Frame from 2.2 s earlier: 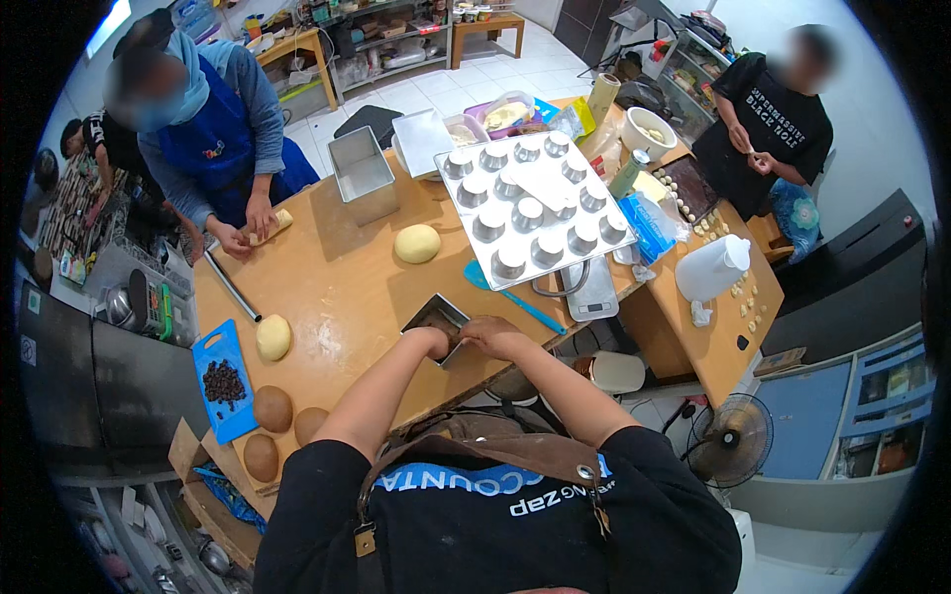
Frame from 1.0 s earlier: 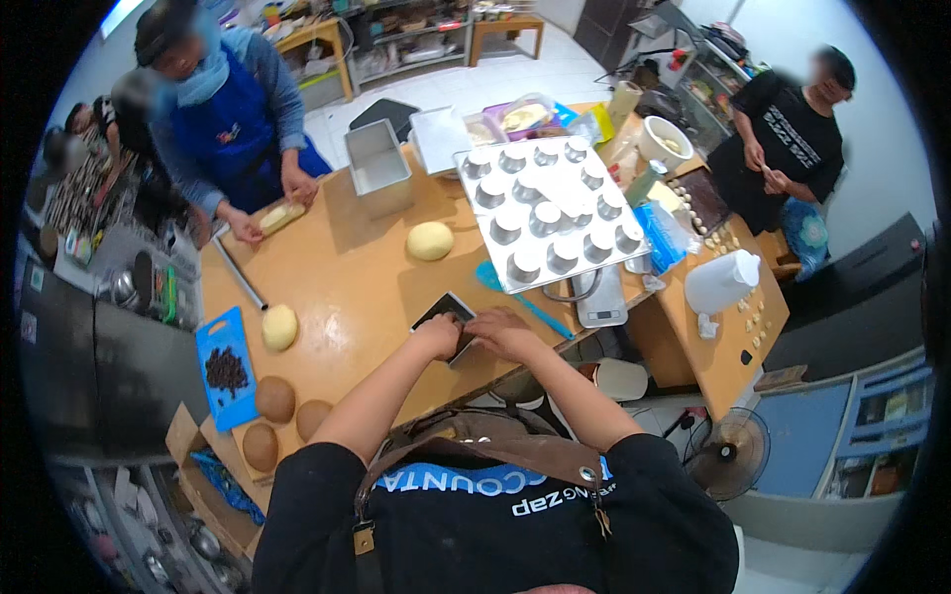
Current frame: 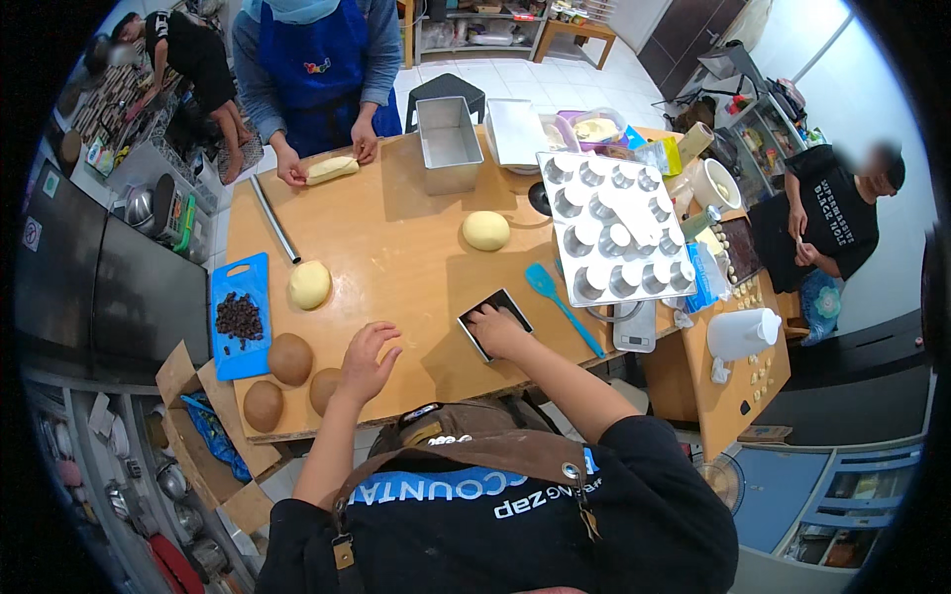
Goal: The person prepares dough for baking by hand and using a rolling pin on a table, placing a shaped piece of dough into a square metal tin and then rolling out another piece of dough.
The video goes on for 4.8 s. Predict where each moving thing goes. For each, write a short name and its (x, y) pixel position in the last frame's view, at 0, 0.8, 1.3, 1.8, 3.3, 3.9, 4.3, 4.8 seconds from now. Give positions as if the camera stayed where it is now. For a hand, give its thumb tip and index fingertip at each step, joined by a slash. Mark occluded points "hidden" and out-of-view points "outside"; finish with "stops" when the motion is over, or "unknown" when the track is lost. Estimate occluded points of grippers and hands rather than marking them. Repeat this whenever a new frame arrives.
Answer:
left hand: (397, 350)/(395, 334) (504, 355)/(487, 338) (494, 334)/(499, 325) (489, 338)/(501, 332) (482, 323)/(489, 316) (484, 327)/(492, 321) (485, 326)/(483, 325) (481, 342)/(484, 337)
right hand: (485, 335)/(477, 331) (519, 327)/(522, 323) (513, 327)/(520, 324) (517, 322)/(521, 318) stops

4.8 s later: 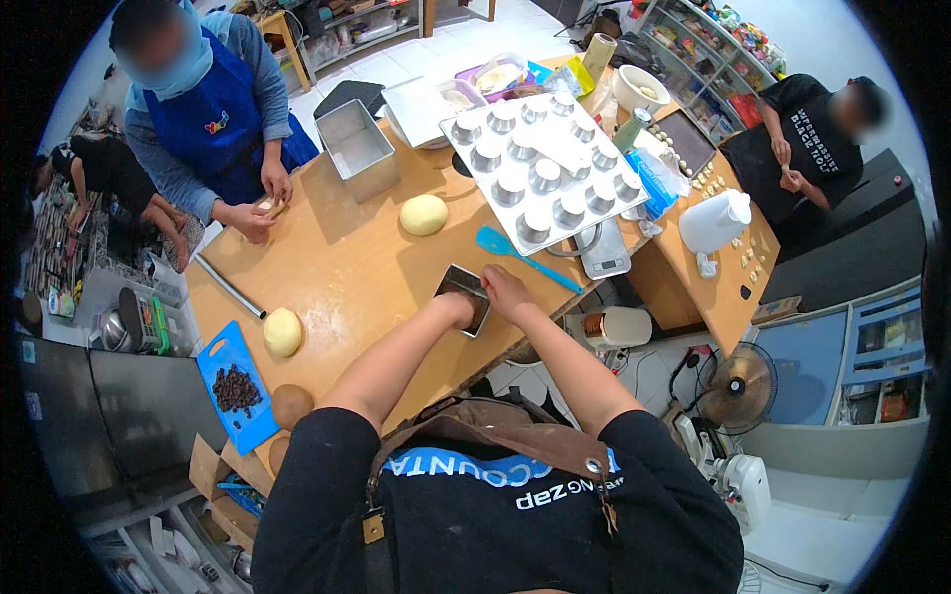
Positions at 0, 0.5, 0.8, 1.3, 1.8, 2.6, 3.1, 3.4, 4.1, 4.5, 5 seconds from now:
square metal tin: (464, 300) (462, 305) (468, 301) (476, 297) (472, 298) (473, 299) (544, 286) (553, 302) (534, 326) (566, 311) (560, 291)
left hand: (463, 323)/(465, 316) (400, 311)/(391, 308) (416, 346)/(408, 340) (397, 371)/(389, 369) (381, 383)/(373, 380) (394, 376)/(386, 373) (410, 382)/(401, 378) (413, 379)/(404, 374) (412, 372)/(404, 368) stops
right hand: (488, 286)/(486, 282) (491, 310)/(496, 328) (500, 292)/(508, 302) (458, 316)/(463, 309) (461, 314)/(468, 308) (496, 302)/(500, 313) (560, 298)/(557, 306) (565, 314)/(563, 317) (544, 347)/(561, 320) (583, 326)/(562, 317) (568, 305)/(574, 296)

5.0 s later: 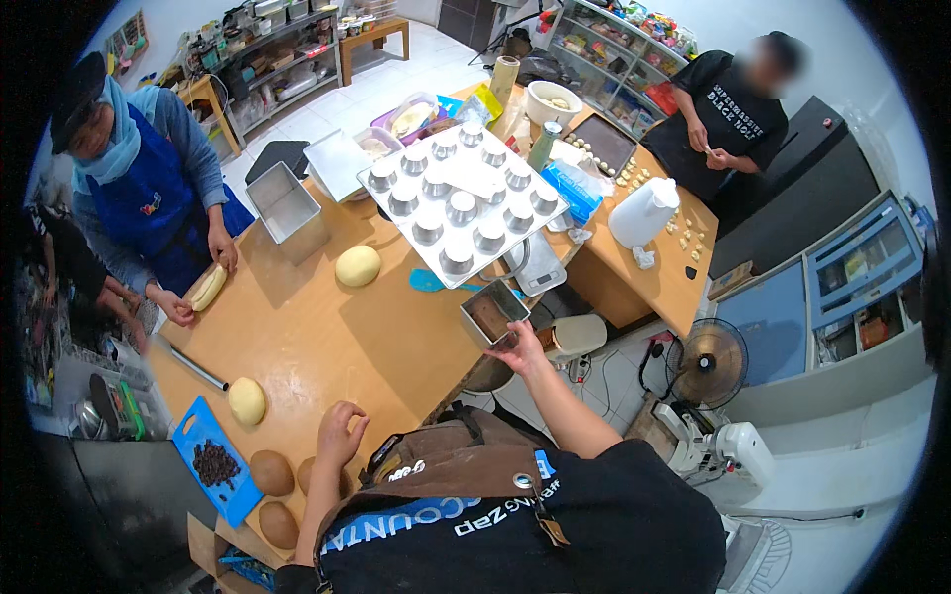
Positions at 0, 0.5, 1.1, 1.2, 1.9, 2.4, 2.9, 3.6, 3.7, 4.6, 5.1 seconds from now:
brown dough ball: (308, 475) (308, 475) (308, 475) (308, 475) (318, 486) (323, 461) (348, 390) (304, 419) (304, 419) (345, 392) (344, 385)
left hand: (366, 421)/(359, 418) (368, 435)/(360, 434) (365, 507)/(354, 508) (343, 517)/(325, 516) (301, 508)/(269, 509) stops
right hand: (508, 325)/(513, 314) (511, 320)/(512, 317) (513, 308)/(512, 317) (499, 336)/(500, 343) (346, 500)/(309, 480) (328, 462)/(314, 440) (427, 338)/(352, 303) (332, 343)/(330, 296) (277, 319)/(276, 258) (325, 397)/(318, 367) (320, 400)/(312, 368)

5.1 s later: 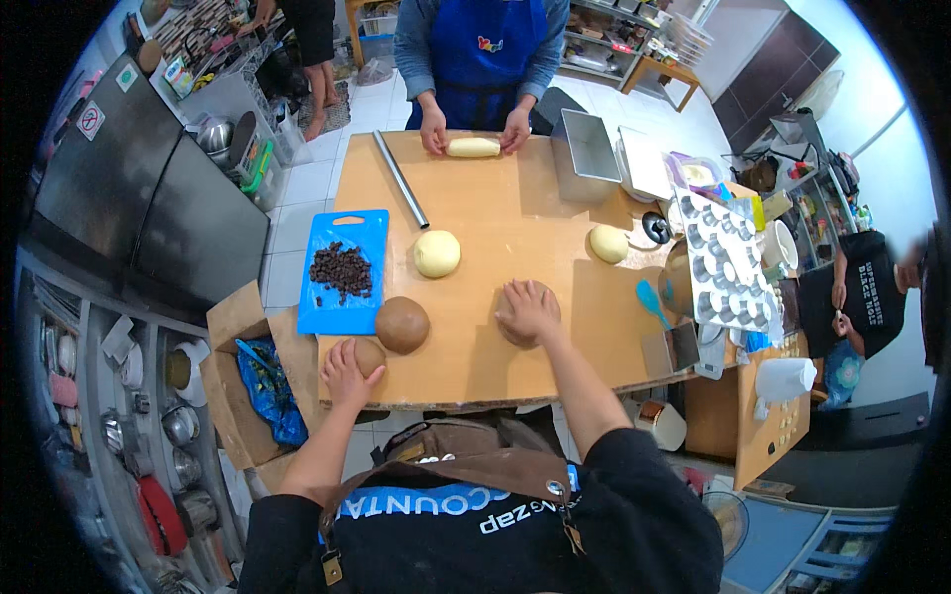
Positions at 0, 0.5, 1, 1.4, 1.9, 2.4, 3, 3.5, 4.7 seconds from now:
square metal tin: (670, 350) (670, 350) (670, 350) (670, 350) (669, 349) (672, 359) (678, 355) (681, 354) (527, 361)
brown dough ball: (525, 315) (531, 316) (519, 314) (537, 314) (509, 313) (510, 315) (505, 313) (506, 312) (525, 313)
left hand: (378, 372)/(350, 342) (377, 371)/(349, 341) (382, 363)/(341, 333) (543, 316)/(542, 273) (538, 322)/(541, 293) (538, 347)/(539, 307) (525, 330)/(519, 290) (525, 331)/(519, 291) (527, 396)/(472, 331)
right hand: (500, 309)/(512, 280) (511, 297)/(516, 274) (521, 302)/(524, 285) (614, 373)/(617, 371) (667, 364)/(660, 370) (666, 379)/(662, 383) (642, 372)/(681, 365) (643, 375)/(693, 365) (547, 387)/(544, 299)

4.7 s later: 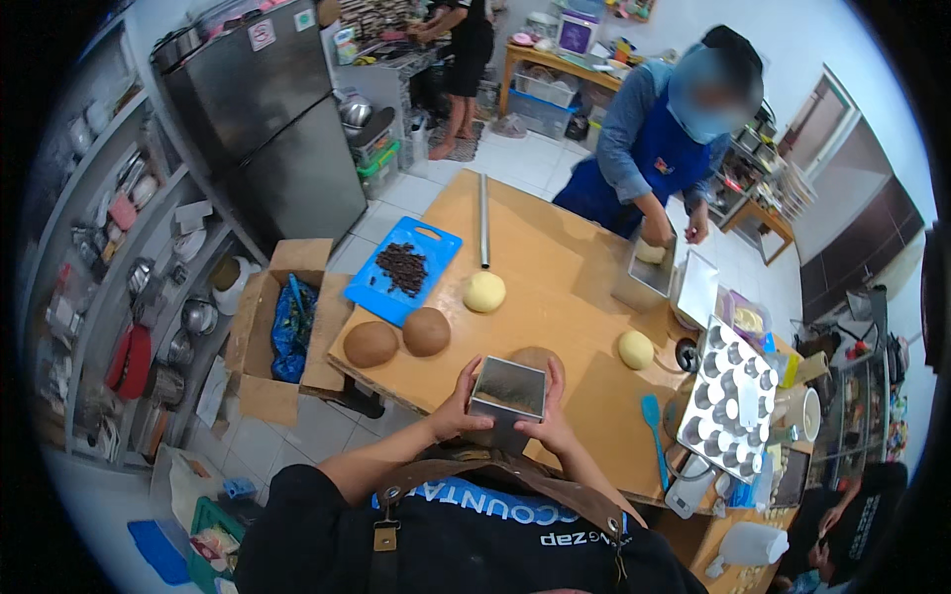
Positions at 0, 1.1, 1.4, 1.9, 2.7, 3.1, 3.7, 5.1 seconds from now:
square metal tin: (507, 395) (316, 394) (299, 387) (289, 398) (281, 410) (305, 409) (400, 416) (545, 448)
left hand: (493, 431)/(480, 359) (334, 418)/(301, 350) (326, 432)/(286, 347) (326, 453)/(273, 350) (278, 405)/(263, 363) (308, 410)/(290, 357) (403, 447)/(375, 353) (516, 498)/(495, 397)
right hand: (513, 429)/(552, 362) (343, 423)/(369, 342) (331, 429)/(357, 338) (336, 441)/(336, 366) (297, 414)/(321, 352) (327, 417)/(348, 350) (419, 453)/(455, 361) (548, 496)/(587, 392)

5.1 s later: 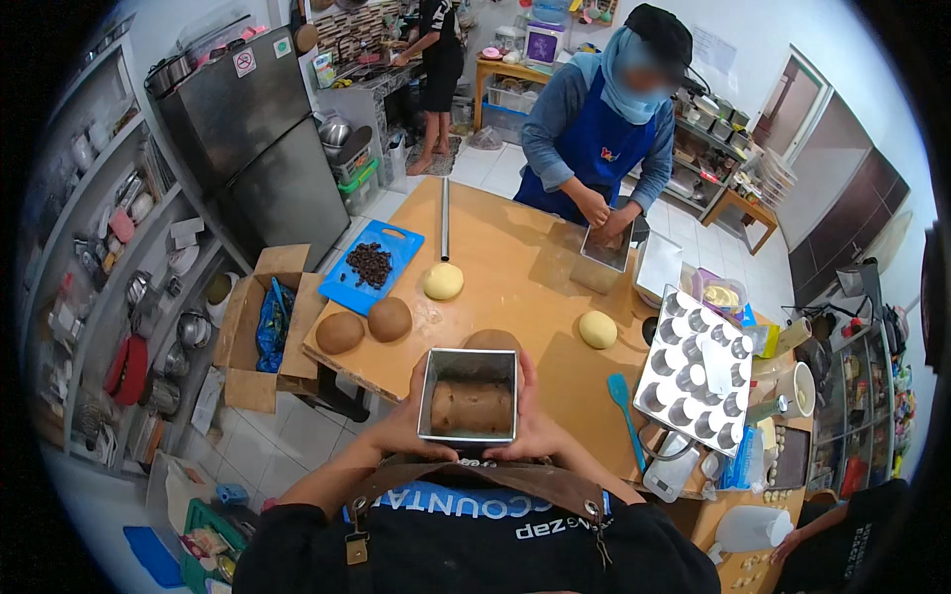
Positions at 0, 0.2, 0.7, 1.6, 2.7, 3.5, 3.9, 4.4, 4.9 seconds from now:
square metal tin: (470, 395) (472, 398) (491, 398) (556, 394) (629, 459) (693, 466) stops
left hand: (455, 457)/(434, 358) (460, 459)/(433, 353) (470, 438)/(459, 347) (532, 423)/(557, 404) (583, 464)/(618, 428) (480, 414)/(498, 389) (444, 421)/(450, 390) (407, 409)/(406, 376) (428, 295)/(420, 285)
right hand: (485, 454)/(521, 350) (486, 462)/(521, 351) (516, 406)/(503, 350) (533, 418)/(574, 375) (603, 475)/(612, 454) (691, 471)/(693, 480) (586, 452)/(597, 446) (524, 385)/(545, 366) (480, 400)/(501, 374)

